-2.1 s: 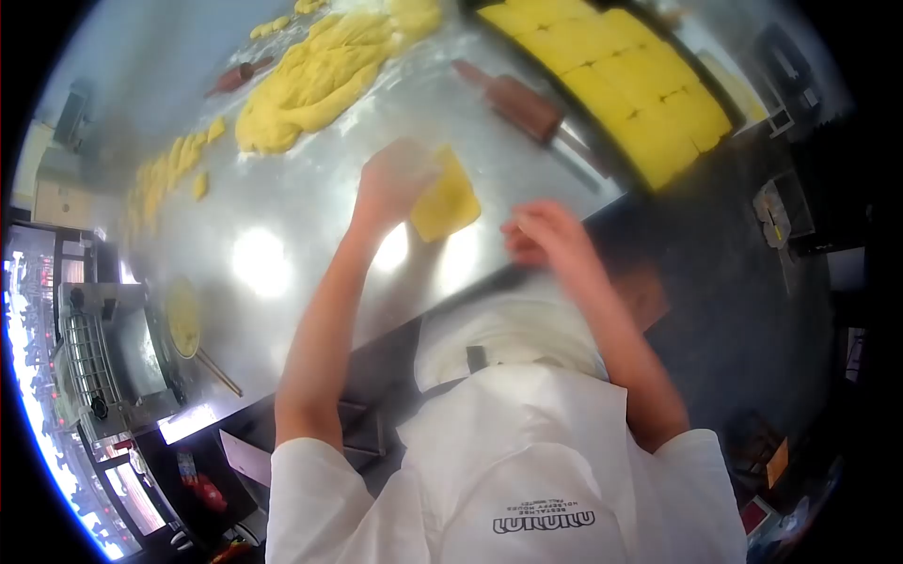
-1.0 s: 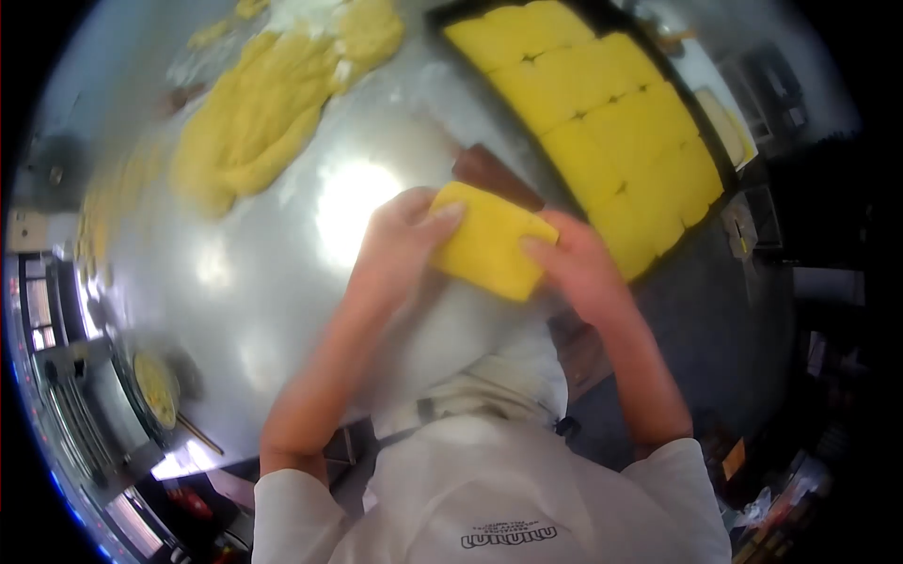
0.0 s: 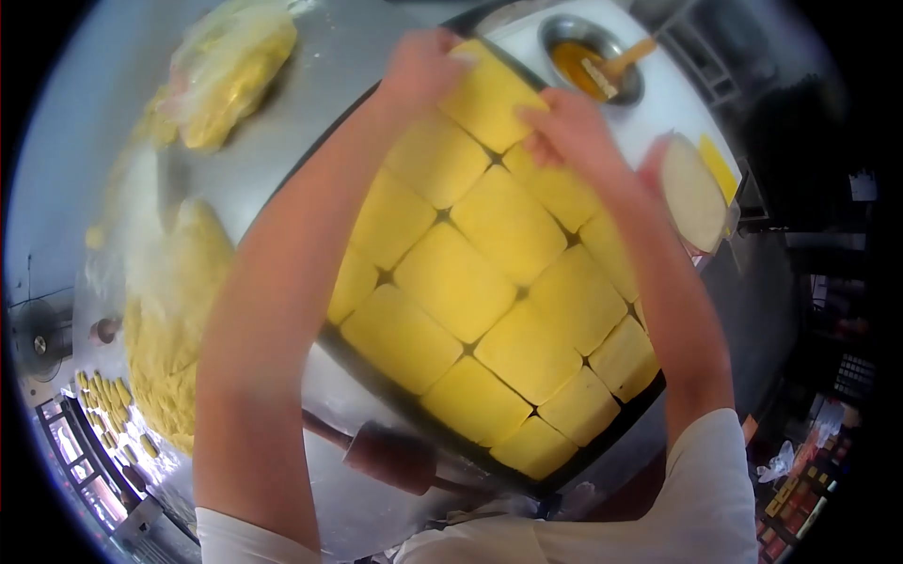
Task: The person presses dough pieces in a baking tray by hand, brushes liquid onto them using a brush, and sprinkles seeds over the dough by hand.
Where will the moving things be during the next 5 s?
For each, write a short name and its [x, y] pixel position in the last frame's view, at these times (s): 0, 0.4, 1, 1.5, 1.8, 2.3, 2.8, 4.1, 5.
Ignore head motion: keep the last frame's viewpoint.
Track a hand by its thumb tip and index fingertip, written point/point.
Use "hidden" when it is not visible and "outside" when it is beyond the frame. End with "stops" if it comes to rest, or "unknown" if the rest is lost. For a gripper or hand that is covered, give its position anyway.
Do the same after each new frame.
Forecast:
left hand: [475, 59]/[461, 55] [472, 65]/[456, 61] [474, 114]/[462, 70] [511, 202]/[494, 136] [502, 153]/[465, 92] [501, 151]/[455, 94] [464, 152]/[447, 91] [345, 512]/[348, 502] [588, 305]/[547, 241]
right hand: [521, 111]/[532, 125] [517, 113]/[534, 127] [545, 116]/[549, 106] [533, 142]/[535, 120] [496, 87]/[479, 64] [482, 64]/[471, 57] [524, 80]/[511, 46] [571, 428]/[574, 428] [582, 391]/[581, 380]

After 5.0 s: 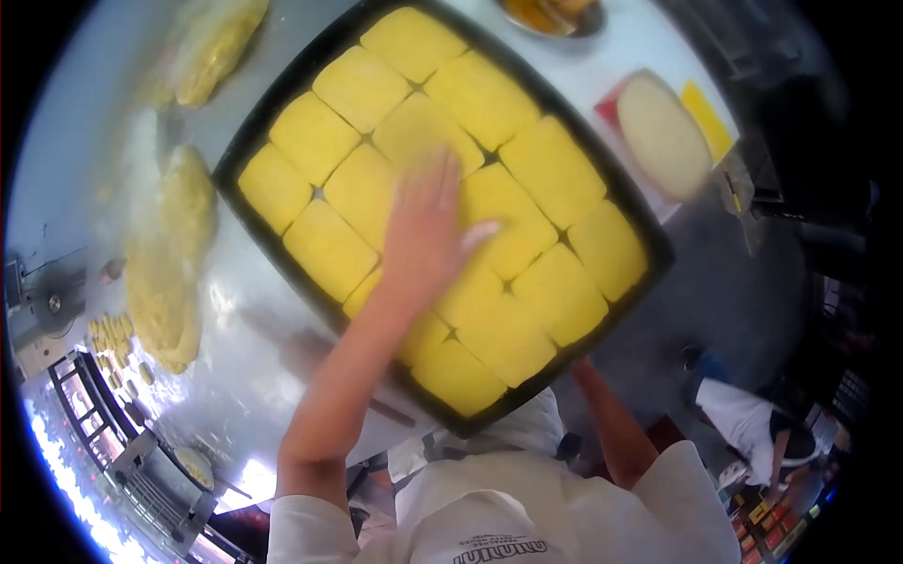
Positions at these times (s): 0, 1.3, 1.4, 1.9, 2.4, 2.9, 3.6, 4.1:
left hand: [495, 224]/[449, 158] [522, 181]/[457, 148] [490, 147]/[421, 126] [459, 131]/[393, 123] [412, 182]/[346, 160] [440, 199]/[362, 173] [495, 270]/[466, 222] [527, 183]/[491, 145]
right hand: [550, 343]/[552, 332] [632, 293]/[630, 297] [646, 288]/[644, 293] [665, 289]/[664, 292] [648, 289]/[644, 287] [635, 284]/[632, 284] [635, 290]/[632, 289] [643, 294]/[638, 290]

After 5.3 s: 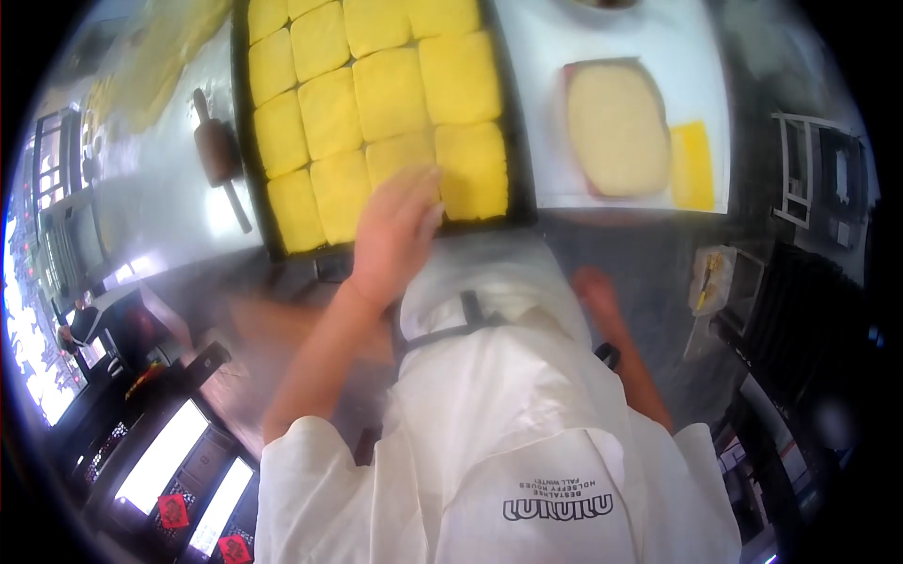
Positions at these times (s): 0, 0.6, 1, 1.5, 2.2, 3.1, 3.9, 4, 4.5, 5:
left hand: [439, 216]/[443, 174] [450, 249]/[451, 210] [443, 249]/[441, 207] [463, 220]/[440, 146] [454, 210]/[428, 144] [479, 210]/[463, 161] [515, 216]/[499, 180] [485, 238]/[470, 203] [319, 270]/[302, 253] [248, 247]/[230, 236]
right hand: [578, 274]/[573, 278] [486, 205]/[502, 194] [481, 200]/[491, 183] [483, 185]/[467, 142] [484, 182]/[470, 140] [565, 222]/[567, 202] [619, 187]/[611, 172] [610, 176]/[601, 161] [379, 177]/[374, 178] [319, 219]/[332, 214]

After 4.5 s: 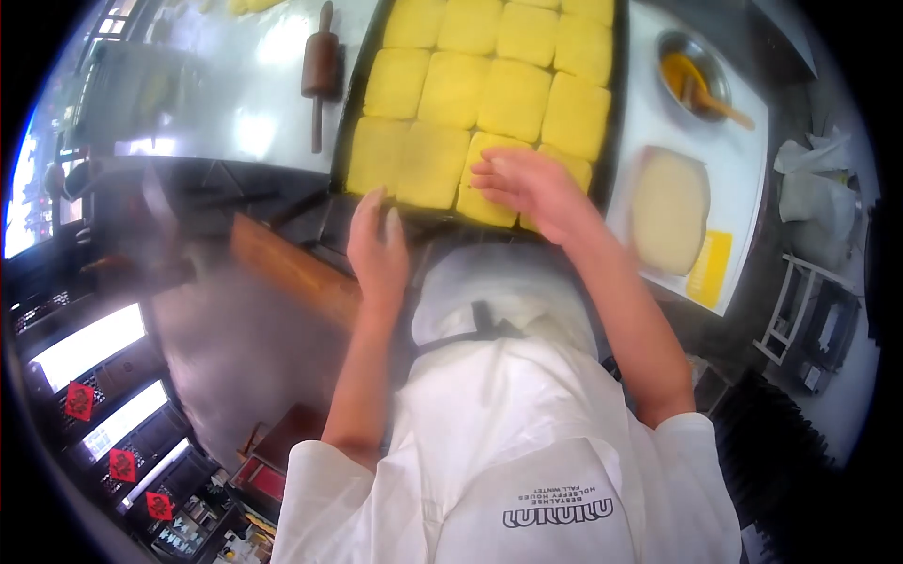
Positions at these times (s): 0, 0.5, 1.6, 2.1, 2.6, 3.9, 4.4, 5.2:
left hand: [391, 214]/[383, 191] [320, 162]/[307, 142] [334, 152]/[324, 132] [331, 153]/[327, 132] [308, 159]/[306, 138] [313, 153]/[320, 139] [311, 150]/[318, 136] [289, 124]/[297, 117]
right hand: [503, 157]/[487, 157] [424, 166]/[432, 169] [406, 142]/[412, 158] [444, 125]/[442, 132] [404, 125]/[400, 133] [347, 145]/[348, 154] [342, 152]/[344, 161] [387, 92]/[399, 80]

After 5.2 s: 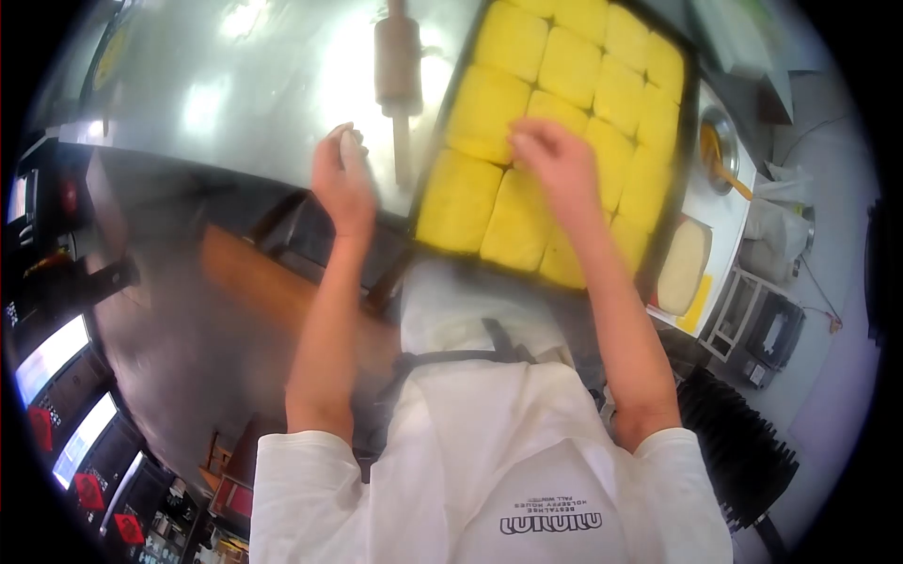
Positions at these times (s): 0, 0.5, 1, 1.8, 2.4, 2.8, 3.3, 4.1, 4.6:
left hand: [346, 140]/[350, 129] [352, 135]/[355, 123] [350, 129]/[340, 112] stops
right hand: [517, 143]/[517, 125] [470, 198]/[480, 144] [483, 96]/[501, 51] [500, 55]/[511, 13] [559, 39]/[568, 11] [532, 61]/[544, 24] [526, 60]/[547, 21] [512, 23]/outside [524, 7]/outside

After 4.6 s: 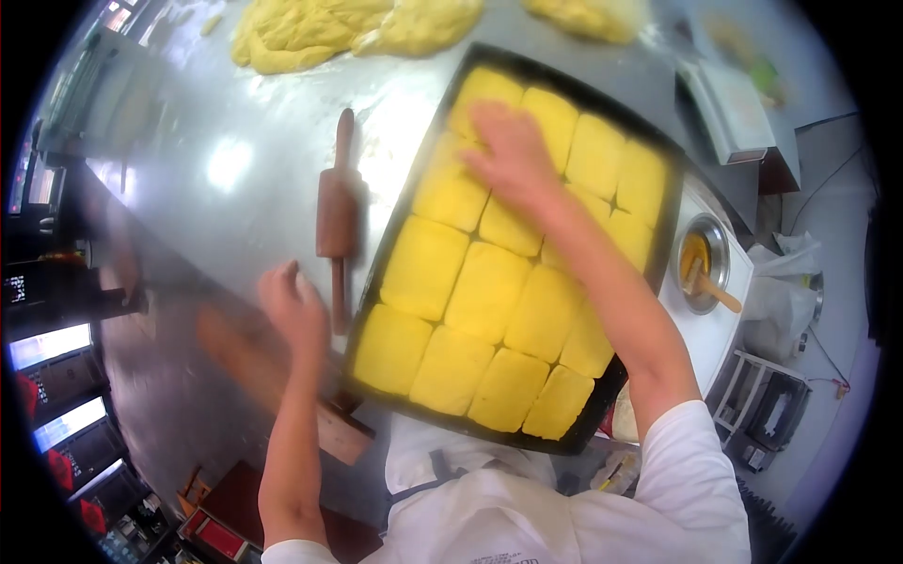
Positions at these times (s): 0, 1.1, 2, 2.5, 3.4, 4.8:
right hand: [461, 150]/[481, 103] [524, 143]/[540, 126] [543, 180]/[567, 149] [477, 252]/[513, 202] [521, 200]/[556, 166] [511, 218]/[551, 180]

